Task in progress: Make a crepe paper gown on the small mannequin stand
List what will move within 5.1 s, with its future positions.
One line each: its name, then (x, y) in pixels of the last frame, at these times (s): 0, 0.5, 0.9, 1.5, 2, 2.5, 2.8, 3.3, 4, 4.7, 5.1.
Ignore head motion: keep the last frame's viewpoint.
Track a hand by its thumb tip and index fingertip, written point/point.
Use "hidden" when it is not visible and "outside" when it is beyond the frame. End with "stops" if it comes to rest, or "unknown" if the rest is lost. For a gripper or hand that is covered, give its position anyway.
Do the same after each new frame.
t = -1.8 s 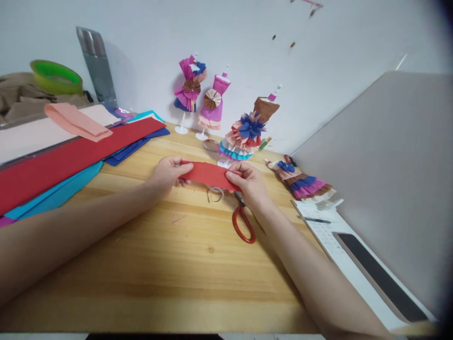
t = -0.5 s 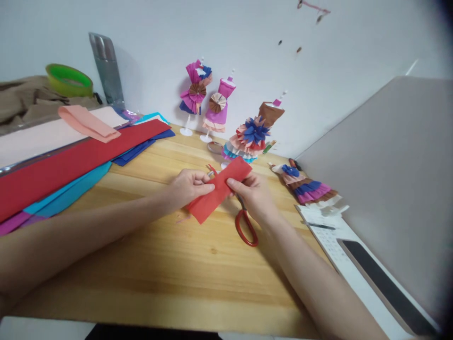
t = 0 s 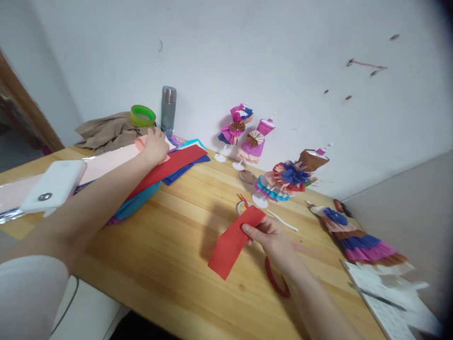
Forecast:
short red crepe paper strip: (236, 242) (253, 236) (274, 238) (280, 230) (270, 221) (241, 221) (231, 228) stops
peach crepe paper strip: (150, 145) (222, 136) (259, 188) (270, 221) (243, 226) (230, 227) (247, 236) (247, 240) (240, 247) (245, 259) (240, 255)
left hand: (175, 151)/(172, 154) (222, 134)/(221, 130) (227, 172)/(241, 170) (253, 237)/(249, 226) (237, 223)/(242, 220) (229, 225)/(234, 205) (242, 247)/(241, 234) (244, 232)/(236, 236) (240, 248)/(237, 246) (242, 251)/(241, 253) (237, 247)/(238, 247)
right hand: (241, 226)/(242, 229) (257, 222)/(250, 217) (268, 216)/(259, 210) (270, 212)/(267, 209) (263, 211)/(262, 214) (250, 209)/(248, 213) (243, 217)/(240, 212) (243, 219)/(243, 217) (240, 220)/(245, 232) (239, 224)/(244, 233) (238, 224)/(241, 233)

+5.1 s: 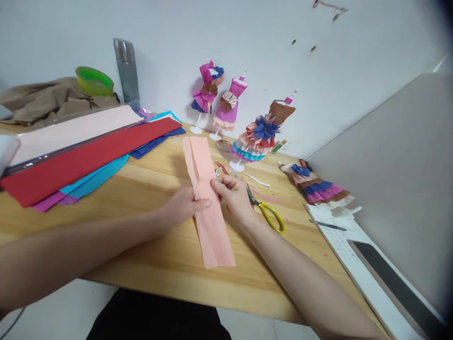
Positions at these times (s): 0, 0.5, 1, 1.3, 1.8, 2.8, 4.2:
peach crepe paper strip: (207, 201) (211, 199) (201, 215) (205, 208) (207, 200) (211, 195) (194, 199)
left hand: (212, 204)/(213, 205) (213, 211)/(214, 209) (203, 213)/(203, 213) (218, 199)/(207, 207) (214, 207)/(210, 212) (213, 208)/(208, 206) (197, 200)/(185, 200)
right hand: (210, 180)/(215, 190) (207, 183)/(210, 185) (211, 187)/(208, 185) (217, 177)/(218, 177) (223, 174)/(222, 174) (229, 168)/(230, 173) (231, 165)/(236, 180)

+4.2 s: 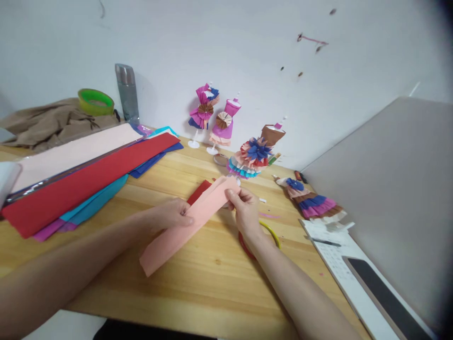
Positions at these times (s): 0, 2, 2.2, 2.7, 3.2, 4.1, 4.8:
peach crepe paper strip: (191, 223) (182, 198) (198, 222) (203, 275) (195, 255) (192, 257) (208, 183)
small mannequin in pink dress with peach hem: (224, 124) (218, 120) (209, 117) (197, 189) (219, 135) (196, 194) (203, 190)
left hand: (195, 224)/(183, 224) (179, 201)/(182, 204) (175, 227)/(181, 230) (169, 280)/(173, 275) (173, 257)/(178, 255) (172, 257)/(167, 257) (199, 189)/(195, 183)
right hand: (227, 189)/(232, 203) (199, 141)/(202, 139) (198, 151)/(199, 156) (217, 227)/(219, 229) (198, 157)/(200, 158) (214, 222)/(223, 227) (229, 173)/(232, 172)

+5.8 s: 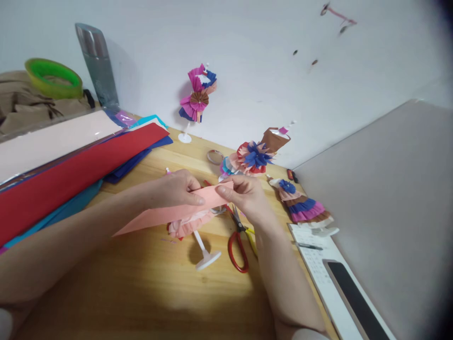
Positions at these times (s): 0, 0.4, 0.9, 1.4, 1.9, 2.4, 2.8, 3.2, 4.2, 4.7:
peach crepe paper strip: (180, 210) (180, 209) (177, 207) (185, 208) (190, 195) (201, 190) (202, 183) (207, 177) (210, 185) (211, 185)
left hand: (202, 204)/(189, 206) (204, 201)/(189, 200) (204, 201)/(189, 199) (200, 211)/(194, 208) (204, 201)/(206, 198) (202, 207)/(199, 205) (204, 202)/(204, 198) (205, 196)/(190, 194) (205, 211)/(204, 209) (210, 197)/(203, 199)
right hand: (214, 191)/(218, 192) (210, 192)/(217, 193) (210, 192)/(216, 187) (223, 180)/(227, 176) (210, 185)/(211, 188) (215, 180)/(218, 185) (204, 186)/(214, 191) (216, 181)/(217, 184) (231, 174)/(236, 183) (228, 176)/(234, 184)

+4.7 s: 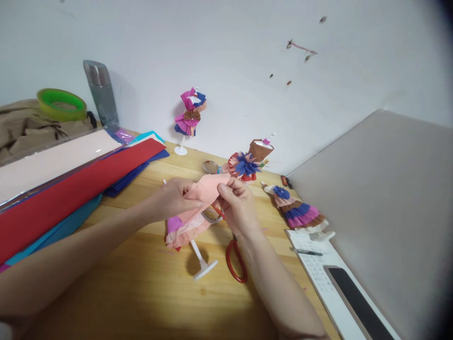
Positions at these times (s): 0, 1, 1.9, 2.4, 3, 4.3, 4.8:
peach crepe paper strip: (204, 194) (201, 191) (197, 196) (190, 215) (183, 217) (178, 219) (180, 211)
left hand: (204, 205)/(197, 208) (199, 198)/(204, 200) (202, 197)/(188, 204) (205, 207)/(200, 211) (201, 205)/(194, 207) (201, 197)/(206, 199) (197, 192)/(200, 196)
right hand: (218, 185)/(224, 192) (209, 191)/(210, 200) (211, 199)/(210, 183) (217, 194)/(215, 199) (219, 196)/(211, 197) (203, 220)/(192, 224) (196, 226)/(187, 229)

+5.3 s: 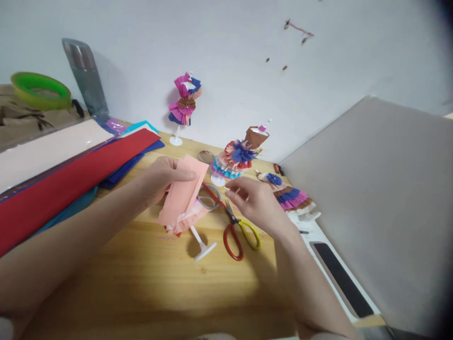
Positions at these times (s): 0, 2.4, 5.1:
peach crepe paper strip: (183, 192) (186, 189) (179, 176)
left hand: (199, 178)/(195, 179) (188, 194)/(204, 194) (186, 176)/(184, 180)

